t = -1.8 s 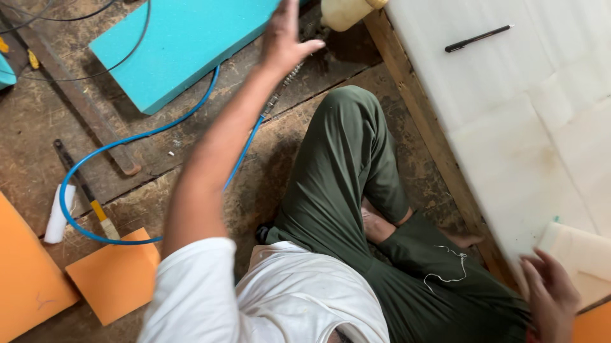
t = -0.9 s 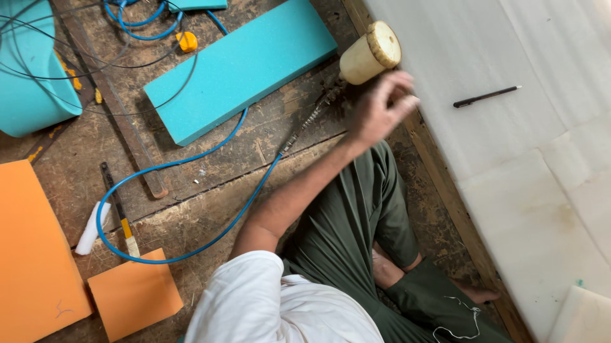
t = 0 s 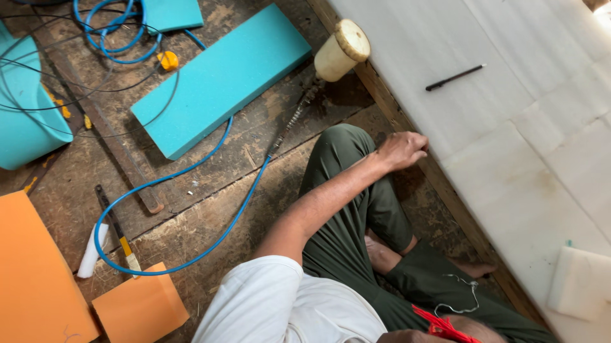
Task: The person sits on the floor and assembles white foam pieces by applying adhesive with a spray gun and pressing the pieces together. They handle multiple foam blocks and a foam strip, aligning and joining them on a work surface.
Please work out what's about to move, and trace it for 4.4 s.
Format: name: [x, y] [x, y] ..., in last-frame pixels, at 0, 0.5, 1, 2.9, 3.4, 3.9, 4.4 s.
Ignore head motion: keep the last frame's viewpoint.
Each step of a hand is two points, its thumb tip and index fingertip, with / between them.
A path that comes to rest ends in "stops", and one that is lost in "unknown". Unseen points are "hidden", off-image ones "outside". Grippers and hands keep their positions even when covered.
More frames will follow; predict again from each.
black pen: [454, 78] [454, 78] [456, 86] [438, 141] [441, 148] [447, 178] [367, 237]
white foam piece: [581, 284] [581, 284] [581, 284] outside hidden hidden hidden
left hand: [428, 153]/[422, 147] [414, 160]/[412, 155] [412, 91]/[426, 84] [473, 244]/[467, 258] [400, 139]/[404, 135] [432, 211]/[433, 208] [351, 216]/[356, 212]
right hand: outside outside [526, 282]/[589, 293] outside unknown

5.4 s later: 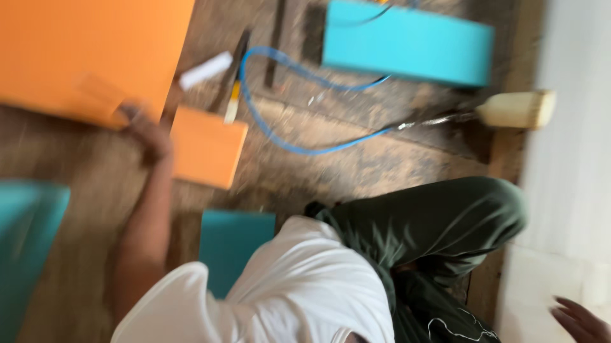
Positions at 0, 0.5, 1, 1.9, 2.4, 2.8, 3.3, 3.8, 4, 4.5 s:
left hand: [142, 105]/[141, 103] [143, 93]/[140, 95] unknown
right hand: [541, 303]/[551, 293] [502, 287]/[498, 270] [527, 283]/[505, 272] [572, 292]/outside [506, 289]/[559, 256] [487, 298]/[535, 267] [533, 309]/[601, 272] [552, 304]/[579, 268] [559, 299]/[566, 271] [546, 299]/[542, 274]

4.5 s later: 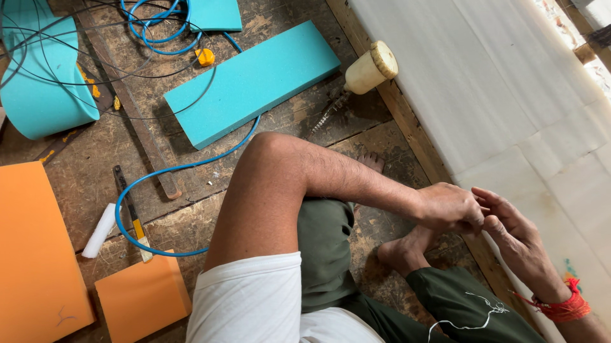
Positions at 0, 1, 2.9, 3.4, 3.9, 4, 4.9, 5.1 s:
spray gun with cream cup: [352, 83] [352, 85] hidden outside [395, 55] [362, 75] [342, 109] [344, 110]
blue air hose: [122, 231] [122, 231] [197, 223] [214, 234] [184, 209] [176, 202] [200, 213] [206, 215]
left hand: [470, 232]/[469, 231] [350, 101]/[331, 83] outside outside/[604, 28] [398, 56]/[393, 44] [365, 83]/[357, 76] [340, 120]/[331, 111] [345, 123]/[332, 112]
right hand: [488, 218]/[477, 193] [479, 237]/[471, 222] [593, 169]/[552, 181] [545, 164]/[508, 177] [566, 178]/[518, 175] [559, 180]/[515, 181] [475, 190]/[448, 186] [468, 194]/[448, 189]

